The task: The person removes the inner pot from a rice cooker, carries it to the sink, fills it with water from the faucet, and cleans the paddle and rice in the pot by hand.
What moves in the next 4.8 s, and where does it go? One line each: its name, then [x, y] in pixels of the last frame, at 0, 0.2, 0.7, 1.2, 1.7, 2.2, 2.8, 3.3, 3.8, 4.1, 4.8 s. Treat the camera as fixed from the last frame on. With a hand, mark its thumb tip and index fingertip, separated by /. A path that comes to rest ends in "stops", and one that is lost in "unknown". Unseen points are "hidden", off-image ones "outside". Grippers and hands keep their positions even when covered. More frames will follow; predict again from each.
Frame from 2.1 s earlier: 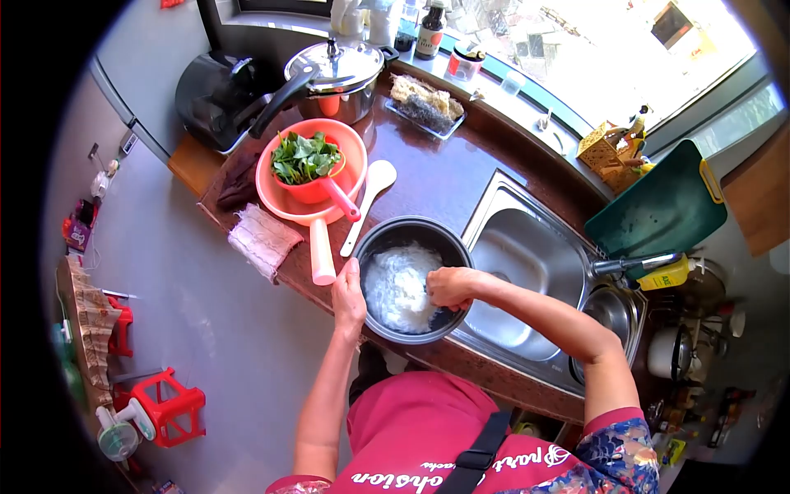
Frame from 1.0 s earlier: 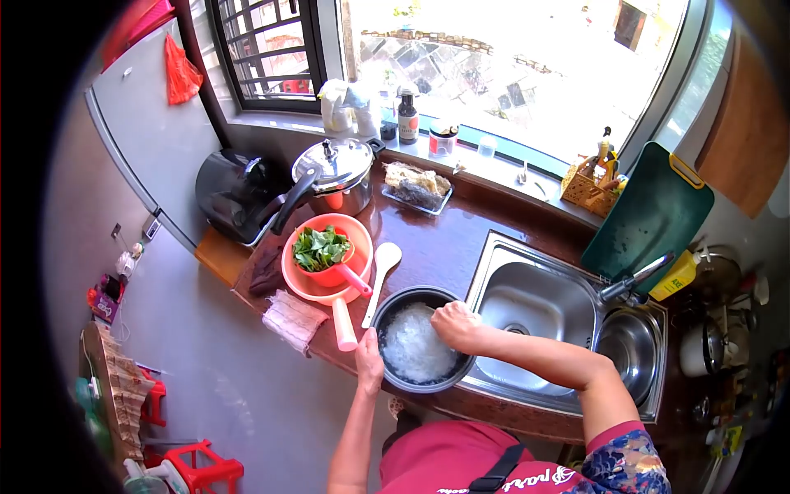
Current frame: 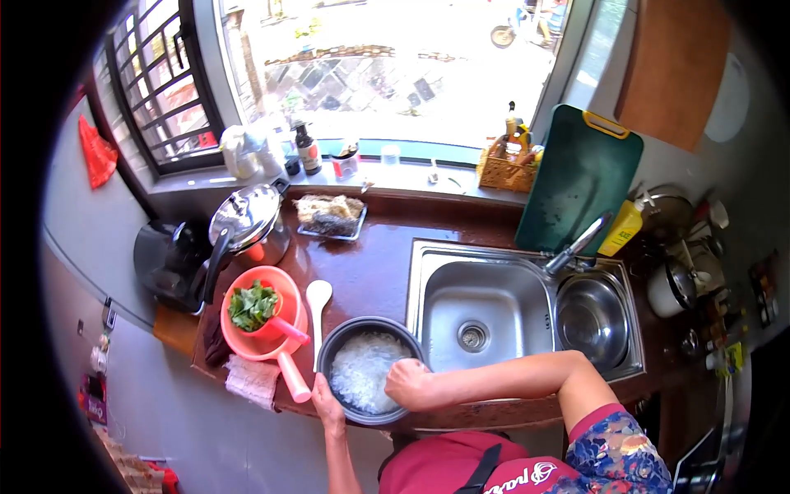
translucent plastic rice paddle: [370, 376] [370, 374] [371, 368] [372, 366] [372, 364] hidden hidden [379, 382] [375, 372] [372, 366] [367, 353]
right hand: [408, 392]/[409, 390] [407, 399]/[407, 397] [385, 374]/[380, 356] [411, 395]/[413, 393] [392, 368]/[391, 366] [407, 391]/[409, 390] [397, 399]/[401, 398] [388, 393]/[384, 384] [391, 355]/[393, 358] [407, 368]/[409, 368] [383, 360]/[391, 364]

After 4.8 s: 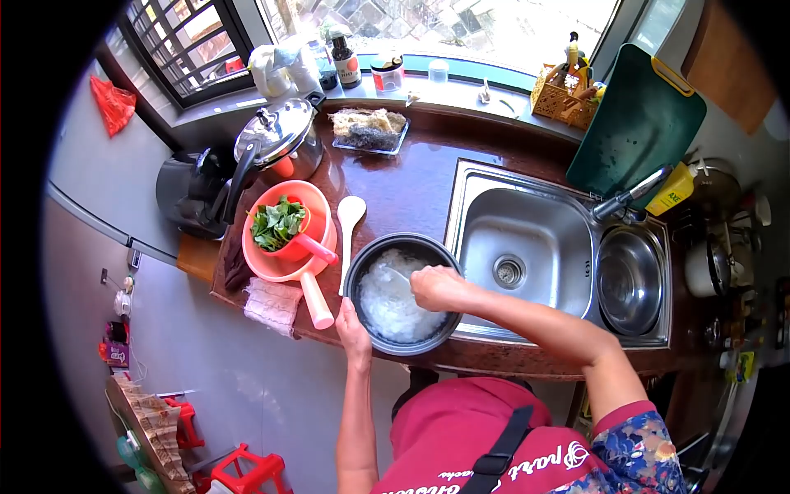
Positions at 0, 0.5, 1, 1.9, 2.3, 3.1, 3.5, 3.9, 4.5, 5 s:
translucent plastic rice paddle: [400, 277] [394, 271] [399, 310] [393, 276] [384, 287] [369, 265] [413, 268] [399, 290] [402, 262] [398, 306]
right hand: [417, 286]/[425, 291] [414, 288]/[418, 286] [416, 316]/[417, 315] [403, 298]/[401, 295] [399, 305]/[398, 306] [401, 268]/[402, 267] [437, 277]/[437, 277] [408, 304]/[416, 306] [421, 275]/[421, 275] [420, 312]/[421, 310]

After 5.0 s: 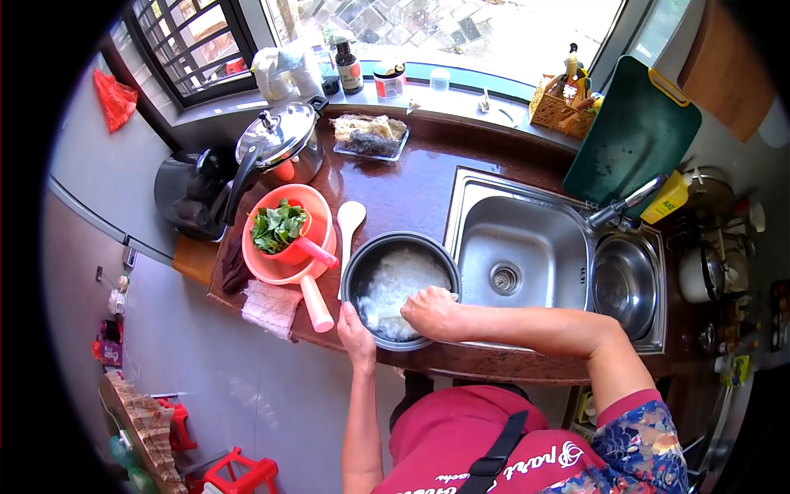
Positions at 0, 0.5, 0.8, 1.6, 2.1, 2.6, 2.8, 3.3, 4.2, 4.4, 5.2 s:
translucent plastic rice paddle: [397, 310] [399, 314] [400, 317] [399, 314] hidden hidden hidden hidden [419, 280] [418, 265] [414, 283]
left hand: [345, 304]/[361, 303] [346, 304]/[361, 307] [345, 305]/[360, 305] [346, 305]/[360, 306] [346, 306]/[357, 303] [345, 305]/[359, 303] [345, 305]/[362, 306] [346, 304]/[354, 297] [346, 303]/[360, 297] [346, 303]/[360, 299] [387, 294]/[379, 279]
right hand: [420, 316]/[421, 314] [430, 289]/[429, 287] [419, 320]/[420, 318] [414, 318]/[414, 315] [443, 305]/[446, 302] [425, 320]/[429, 320] [419, 320]/[420, 321] [428, 289]/[429, 289] [446, 286]/[451, 287] [452, 281]/[449, 278] [437, 312]/[432, 306]

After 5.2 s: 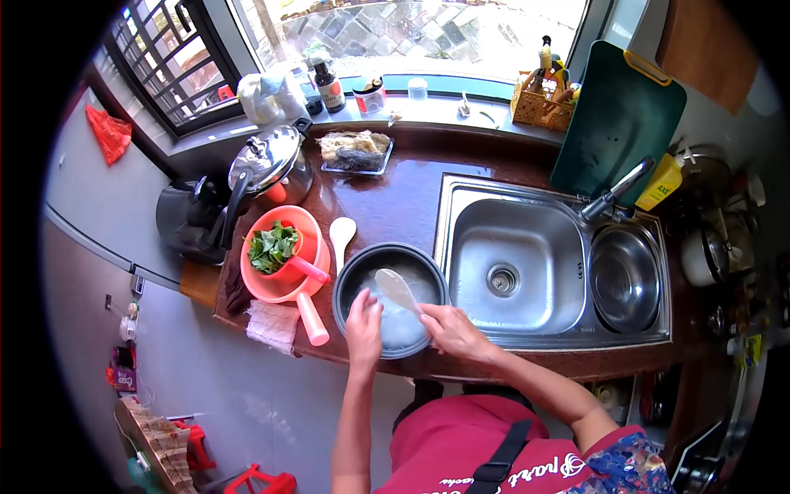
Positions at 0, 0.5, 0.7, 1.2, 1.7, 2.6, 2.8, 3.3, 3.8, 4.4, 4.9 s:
translucent plastic rice paddle: [400, 293] [403, 323] [405, 321] [395, 304] [392, 310] [395, 298] stops
left hand: [375, 305]/[368, 291] [395, 288]/[381, 278] [402, 286]/[384, 280] [395, 286]/[379, 287] [389, 290]/[379, 275] [376, 293]/[378, 298] [374, 294]/[379, 298] [375, 298]/[383, 295] [383, 303]/[381, 296] stops
right hand: [424, 319]/[420, 314] [393, 313]/[387, 313] [394, 310]/[389, 313] [393, 313]/[390, 314] [393, 313]/[387, 317] [421, 319]/[409, 315] [420, 321]/[407, 315] [418, 319]/[405, 308] [414, 317]/[404, 305] [416, 318]/[407, 304] [416, 318]/[410, 311]

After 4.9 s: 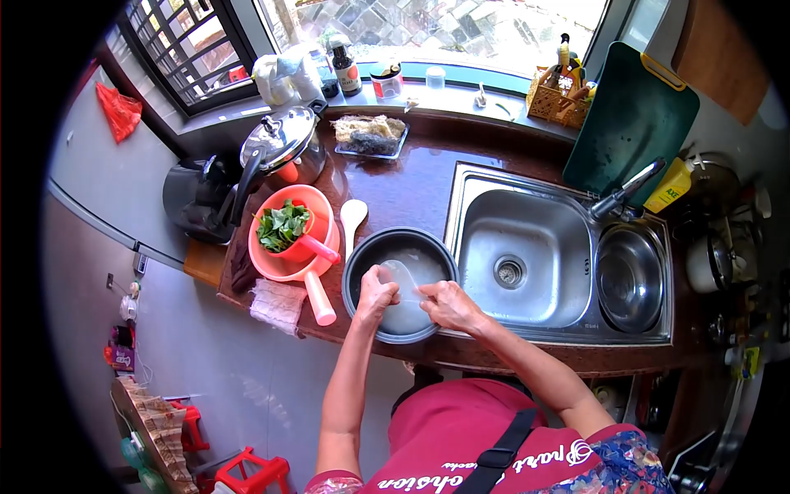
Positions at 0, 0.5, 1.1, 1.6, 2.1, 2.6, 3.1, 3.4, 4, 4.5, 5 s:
left hand: [397, 283]/[394, 276] [394, 287]/[394, 274] [394, 288]/[393, 273] [391, 286]/[395, 276] [394, 281]/[381, 266] [396, 273]/[397, 265] [400, 278]/[402, 272] stops
right hand: [426, 301]/[420, 294] [426, 300]/[420, 293] [426, 301]/[419, 290] [426, 299]/[420, 291] [420, 289]/[423, 297] [450, 296]/[430, 273] [445, 294]/[427, 276] [446, 294]/[424, 276] [439, 293]/[422, 277] [430, 295]/[422, 287] [445, 300]/[427, 285]

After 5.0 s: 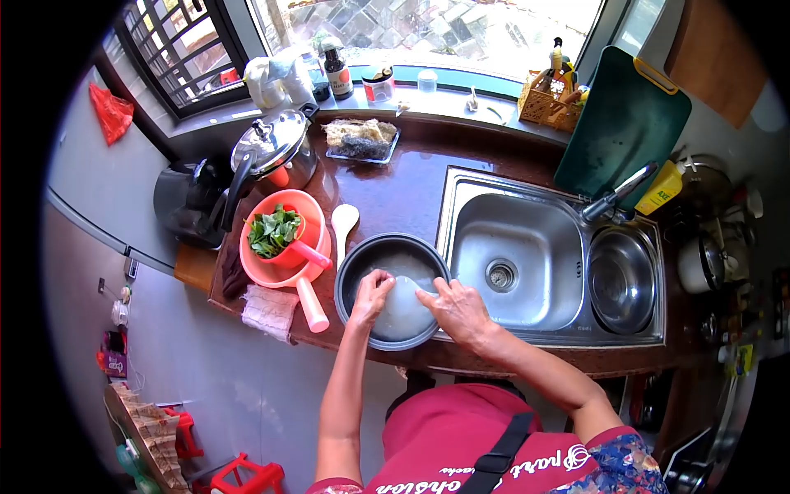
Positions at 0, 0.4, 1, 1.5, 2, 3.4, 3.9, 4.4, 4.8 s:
translucent plastic rice paddle: [407, 293] [414, 290] [418, 293] [418, 294] [415, 298] [413, 280] [411, 278] [408, 281] [407, 274]
right hand: [439, 306]/[420, 291] [446, 296]/[436, 287] [458, 290]/[434, 288] [456, 295]/[440, 289] [451, 298]/[426, 296] [442, 297]/[433, 287] [439, 299]/[434, 293] [437, 304]/[433, 295] [434, 298]/[431, 293]

